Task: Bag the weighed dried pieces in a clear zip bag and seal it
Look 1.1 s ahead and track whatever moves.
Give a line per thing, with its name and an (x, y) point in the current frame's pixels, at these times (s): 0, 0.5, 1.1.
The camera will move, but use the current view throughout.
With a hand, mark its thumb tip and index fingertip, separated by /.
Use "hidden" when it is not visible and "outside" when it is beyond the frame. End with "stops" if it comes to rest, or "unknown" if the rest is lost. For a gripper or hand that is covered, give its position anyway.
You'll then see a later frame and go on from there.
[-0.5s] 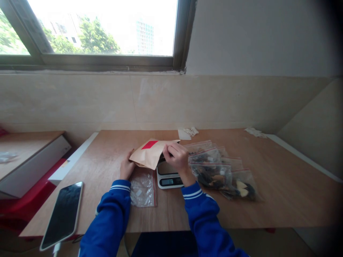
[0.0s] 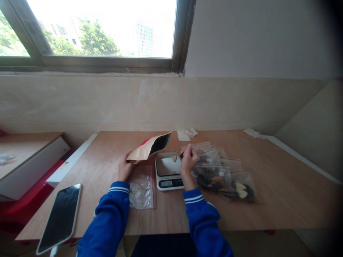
handful of dried pieces: (180, 156) (171, 163) (174, 162)
right hand: (190, 146)/(182, 155) (174, 148)/(170, 154) (180, 155)/(179, 153)

